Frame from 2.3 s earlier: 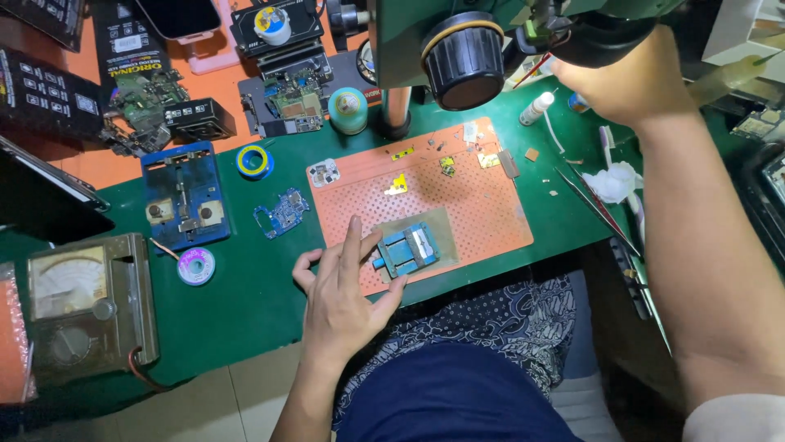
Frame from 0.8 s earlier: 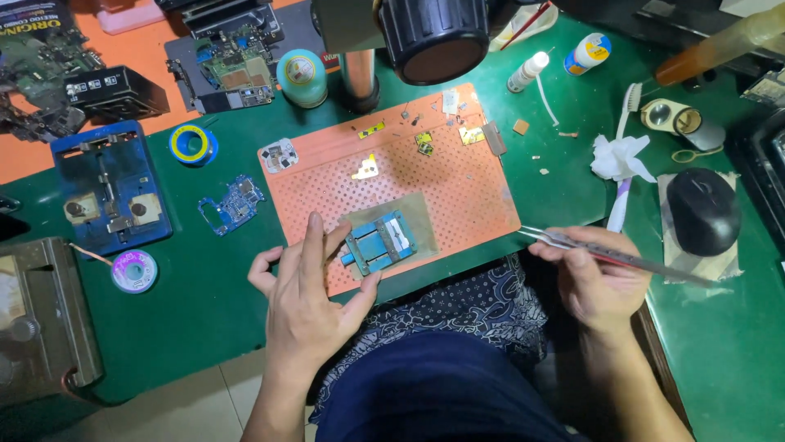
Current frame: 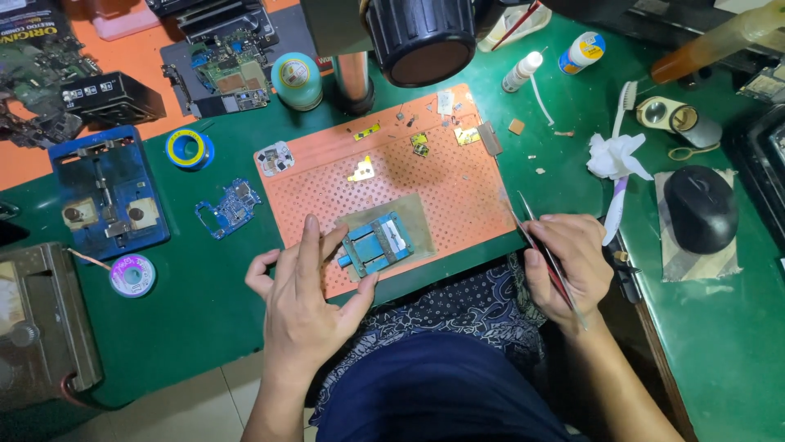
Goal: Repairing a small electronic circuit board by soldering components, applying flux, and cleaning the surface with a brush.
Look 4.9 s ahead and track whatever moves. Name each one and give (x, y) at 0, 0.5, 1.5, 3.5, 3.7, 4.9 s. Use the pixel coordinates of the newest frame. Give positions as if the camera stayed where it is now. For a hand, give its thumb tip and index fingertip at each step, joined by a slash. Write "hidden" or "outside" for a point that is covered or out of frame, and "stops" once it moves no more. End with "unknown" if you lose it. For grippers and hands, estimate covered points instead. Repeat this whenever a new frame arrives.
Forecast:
metal tweezers with red side: (549, 262) (550, 258) (548, 258) (275, 271) (295, 260) (311, 260)
green-handled soldering iron: hidden hidden hidden hidden (555, 295) (469, 266)
left hand: (374, 272)/(313, 222) (374, 272)/(313, 222) (376, 274)/(310, 224) (318, 252)/(310, 232) (340, 252)/(320, 232) (349, 249)/(330, 240)

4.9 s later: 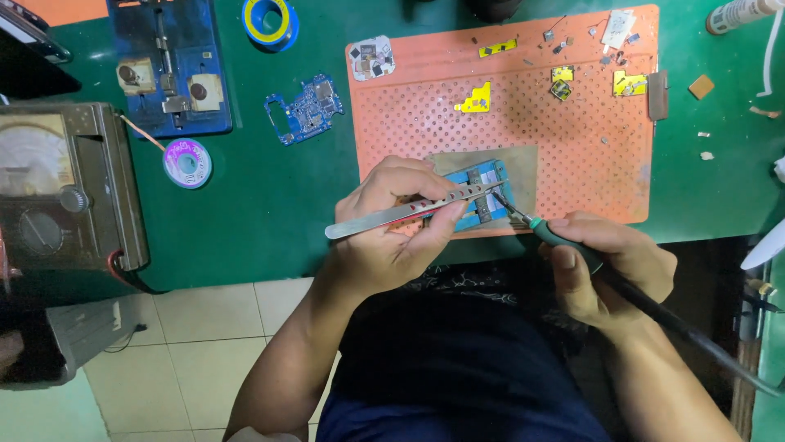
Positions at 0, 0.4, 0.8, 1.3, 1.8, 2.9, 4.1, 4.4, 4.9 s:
green-handled soldering iron: (589, 258) (588, 251) (587, 251) (587, 252) (588, 252) (588, 254) (557, 275) (558, 279) (581, 272)
left hand: (459, 205)/(441, 189) (457, 204)/(442, 187) (456, 207)/(444, 187) (452, 204)/(433, 182) (452, 204)/(433, 180) (453, 205)/(430, 179) (452, 202)/(423, 172) stops
right hand: (561, 249)/(557, 225) (565, 242)/(562, 222) (565, 240)/(563, 220) (567, 242)/(563, 222) (566, 243)/(563, 223) (567, 241)/(564, 224) (526, 262)/(538, 236) (530, 265)/(539, 241) (555, 260)/(544, 235)

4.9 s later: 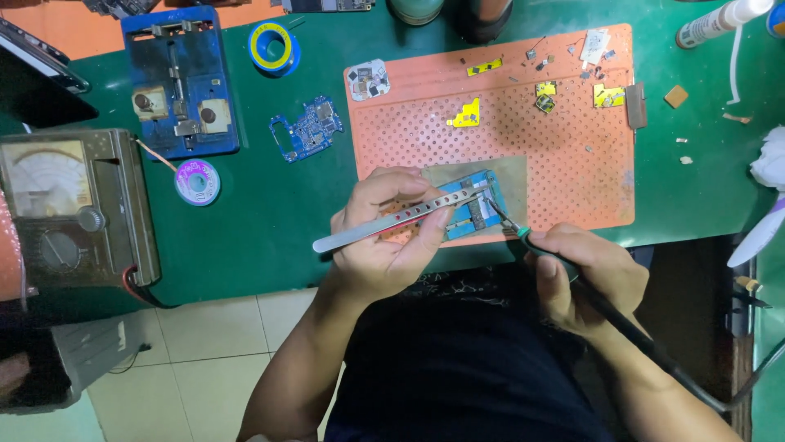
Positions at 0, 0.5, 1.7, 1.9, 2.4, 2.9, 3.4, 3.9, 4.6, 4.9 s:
metal tweezers with red side: (400, 217) (399, 217) (225, 269) (225, 244) stops
green-handled soldering iron: (569, 271) (567, 268) (628, 243) (628, 246) (637, 249) (573, 319) (595, 368) (600, 350) (588, 322) (584, 340)
purple and white desoldering wick spool: (196, 182) (196, 182) (196, 182) (196, 182) (213, 194) (443, 304) (441, 334) (429, 335) (430, 334) (449, 347)
left hand: (446, 210)/(417, 185) (447, 211)/(419, 186) (212, 275)/(228, 252) (227, 266)/(204, 215) (236, 220)/(212, 208) (442, 339)/(468, 331) (435, 358)/(470, 344) (483, 354)/(475, 351) (486, 340)/(476, 344) (495, 349)/(490, 354)
right hand: (544, 262)/(534, 238) (540, 260)/(531, 237) (609, 231)/(603, 207) (612, 229)/(605, 204) (612, 244)/(620, 193) (507, 327)/(518, 321) (529, 367)/(532, 371) (516, 347)/(545, 351) (506, 337)/(539, 329) (503, 336)/(538, 342)

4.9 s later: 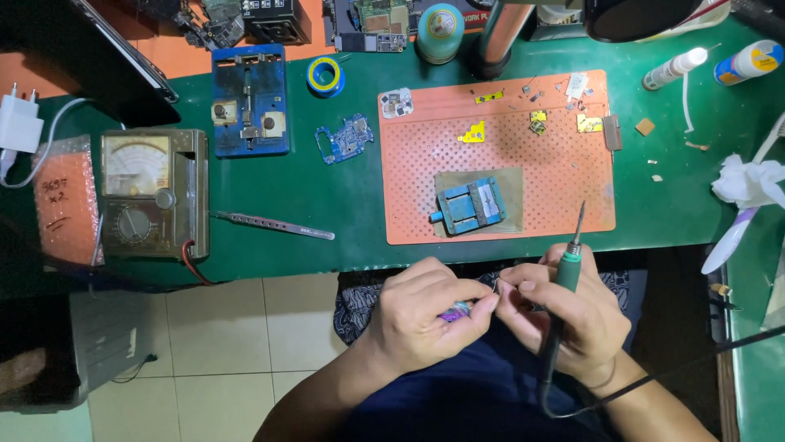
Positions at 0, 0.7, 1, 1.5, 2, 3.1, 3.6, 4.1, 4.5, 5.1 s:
green-handled soldering iron: (563, 292) (571, 278) (571, 278) (570, 278) (572, 305) (581, 294) (582, 293) (569, 280) (558, 269) (530, 194)
purple and white desoldering wick spool: (454, 312) (449, 313) (454, 315) (452, 313) (442, 306) (459, 334) (457, 332) (449, 311) (443, 309) (427, 272)
left hand: (491, 293)/(487, 296) (493, 300)/(487, 300) (496, 302)/(492, 303) (499, 306)/(495, 302) (492, 308)/(491, 313) (495, 326)/(493, 314) (499, 324)/(495, 320) (483, 318)/(465, 292) (467, 306)/(466, 316) (446, 266)/(435, 255)
right hand: (499, 296)/(526, 291) (518, 307)/(540, 283) (517, 307)/(542, 283) (521, 304)/(547, 284) (516, 323)/(539, 320) (516, 327)/(560, 309) (527, 321)/(561, 306) (520, 299)/(545, 291) (525, 284)/(530, 288) (492, 219)/(499, 202)

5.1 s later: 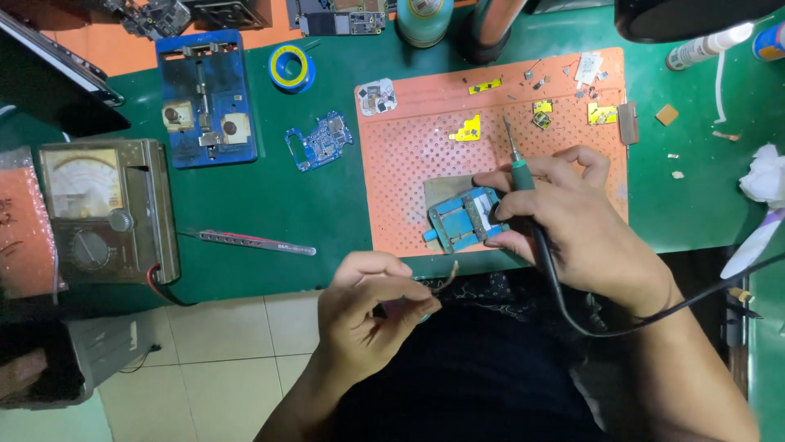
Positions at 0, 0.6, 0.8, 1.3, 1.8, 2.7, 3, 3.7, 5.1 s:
green-handled soldering iron: (531, 211) outside outside (706, 228) (617, 240) (623, 239) (622, 238) (627, 240) (534, 242)
purple and white desoldering wick spool: (415, 311) (336, 214) (325, 213) stops
small white-capped flux bottle: (709, 45) (709, 45) (709, 45) (592, 227) (440, 252) (457, 232) (457, 232) (419, 238) (244, 176)
left hand: (436, 305)/(422, 293) (358, 232)/(330, 207) (347, 236)/(314, 206) (491, 328)/(464, 296) (454, 253)/(443, 231) (477, 239)/(465, 215) (476, 236)/(465, 216) (432, 246)/(407, 230) (361, 246)/(358, 234)
right hand: (488, 241)/(496, 220) (714, 175)/(782, 171) (711, 79)/outside (598, 227)/(683, 220) (589, 265)/(598, 239) (604, 261)/(602, 237) (604, 261)/(601, 237) (611, 263)/(602, 234) (446, 268)/(508, 226)

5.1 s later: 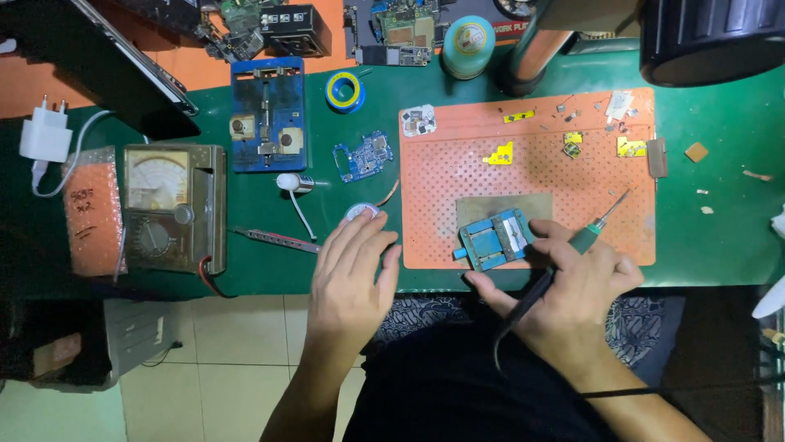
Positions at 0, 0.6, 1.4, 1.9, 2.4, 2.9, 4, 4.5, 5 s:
green-handled soldering iron: (562, 260) (599, 251) (599, 298) (602, 293) (592, 289) (586, 284) (579, 295) (607, 296) (593, 293)
purple and white desoldering wick spool: (361, 216) (366, 214) (454, 273) (505, 279) (503, 284) stops
left hand: (397, 250)/(395, 239) (360, 230)/(385, 206) (465, 294)/(456, 287) (504, 295)/(515, 290) (505, 298)/(513, 294) (506, 297)/(511, 294) (508, 303)/(503, 297) (508, 303)/(503, 296) (501, 301)/(504, 298)
right hand: (474, 280)/(537, 243) (523, 289)/(568, 229) (573, 290)/(588, 273) (571, 293)/(579, 271) (559, 286)/(563, 263) (552, 284)/(553, 258) (538, 282)/(539, 263) (573, 295)/(577, 273) (566, 291)/(570, 265)

